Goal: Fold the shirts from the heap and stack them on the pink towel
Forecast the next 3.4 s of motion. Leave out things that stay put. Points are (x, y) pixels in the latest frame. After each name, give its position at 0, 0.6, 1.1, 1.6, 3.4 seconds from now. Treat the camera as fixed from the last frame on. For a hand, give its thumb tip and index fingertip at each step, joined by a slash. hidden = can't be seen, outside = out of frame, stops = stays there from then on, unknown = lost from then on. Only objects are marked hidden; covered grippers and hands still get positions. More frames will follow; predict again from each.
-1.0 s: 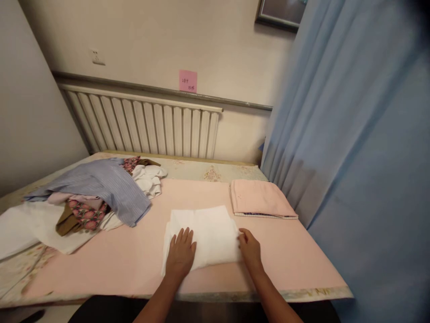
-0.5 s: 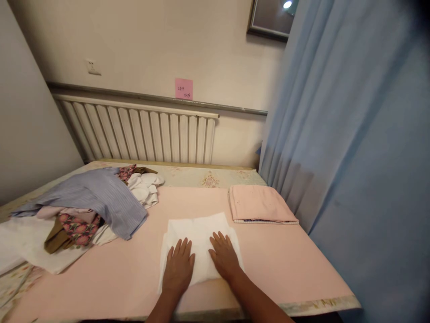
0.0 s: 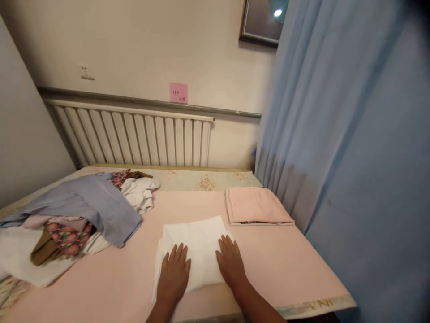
folded white shirt: (195, 253) (195, 253) (195, 254) (197, 249) (258, 200)
left hand: (188, 260)/(187, 247) (188, 260)/(187, 247) (163, 257)/(157, 251) (171, 244)/(171, 245) (234, 209)/(228, 205)
right hand: (219, 251)/(218, 240) (229, 253)/(228, 242) (232, 248)/(231, 244) (226, 236)/(223, 232) (253, 204)/(252, 199)

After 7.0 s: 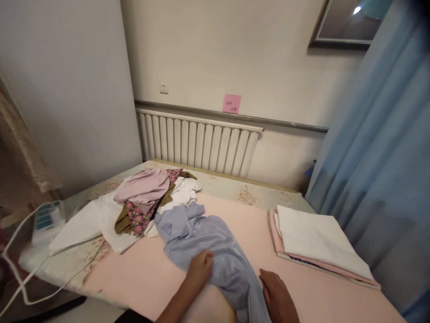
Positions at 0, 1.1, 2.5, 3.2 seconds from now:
blue striped shirt: (215, 249) (208, 246) (224, 257) (225, 262)
left hand: (209, 262)/(215, 258) (200, 270)/(203, 273) (202, 249)/(207, 245) (212, 259)/(220, 257)
right hand: (265, 286)/(259, 277) (247, 244)/(242, 245) (283, 301)/(279, 298) outside/(269, 297)

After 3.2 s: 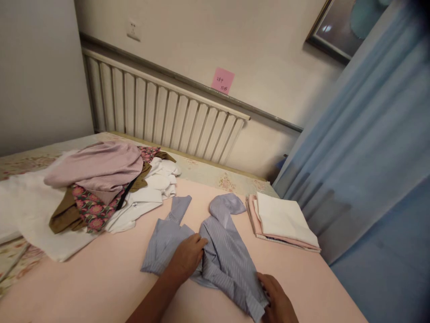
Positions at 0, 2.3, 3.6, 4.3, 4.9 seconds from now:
blue striped shirt: (215, 251) (218, 218) (219, 236) (219, 235) (222, 235)
left hand: (198, 250)/(206, 246) (191, 238)/(187, 236) (156, 277)/(160, 260) unknown
right hand: (268, 308)/(254, 277) (261, 242)/(257, 237) (273, 282)/(268, 283) (273, 282)/(269, 282) (271, 272)/(271, 278)

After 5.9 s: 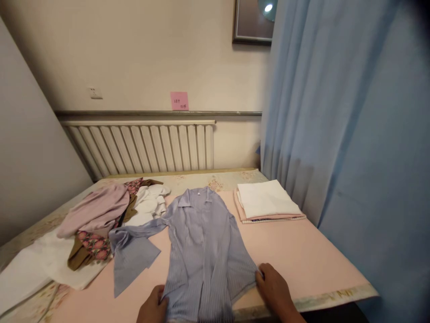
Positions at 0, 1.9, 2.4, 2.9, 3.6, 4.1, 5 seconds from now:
right hand: (261, 270)/(261, 276) (250, 270)/(242, 257) (250, 271)/(242, 257) (251, 271)/(243, 256) (252, 263)/(250, 260) (250, 263)/(247, 264) outside/(216, 307)

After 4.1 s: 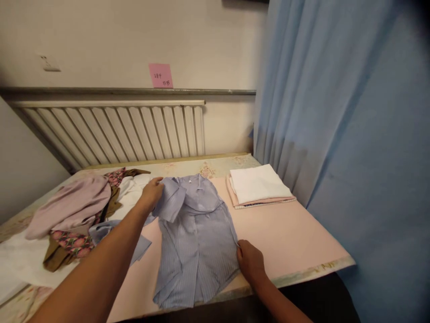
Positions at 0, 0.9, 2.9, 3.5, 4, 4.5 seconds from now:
left hand: (162, 185)/(162, 180) (187, 303)/(195, 296) (195, 304)/(197, 295) (165, 280)/(162, 278) (164, 290)/(160, 281) (179, 279)/(180, 272)
right hand: (241, 247)/(239, 248) (213, 312)/(208, 293) (216, 303)/(211, 305) (248, 254)/(246, 248) (253, 253)/(250, 246) (242, 254)/(237, 256)

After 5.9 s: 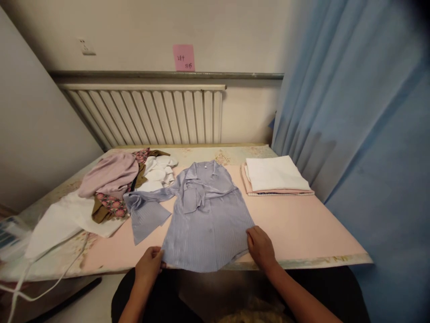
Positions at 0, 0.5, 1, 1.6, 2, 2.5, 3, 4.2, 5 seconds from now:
blue striped shirt: (209, 214) (210, 212) (210, 211) (210, 210) (210, 211) (209, 212) (208, 212) (202, 210) (200, 207)
left hand: (162, 249)/(162, 251) (191, 240)/(193, 237) (207, 230)/(211, 230) (210, 228)/(211, 228) (209, 227)/(211, 228) (209, 228)/(210, 229) (213, 232)/(214, 220) (201, 217)/(205, 219) (179, 201)/(187, 203)
right hand: (252, 235)/(247, 237) (252, 234)/(247, 237) (253, 234)/(249, 238) (253, 235)/(249, 237) (253, 235)/(249, 238) (253, 235)/(249, 237) (253, 235)/(248, 237) (203, 208)/(197, 202) (178, 230)/(175, 231)

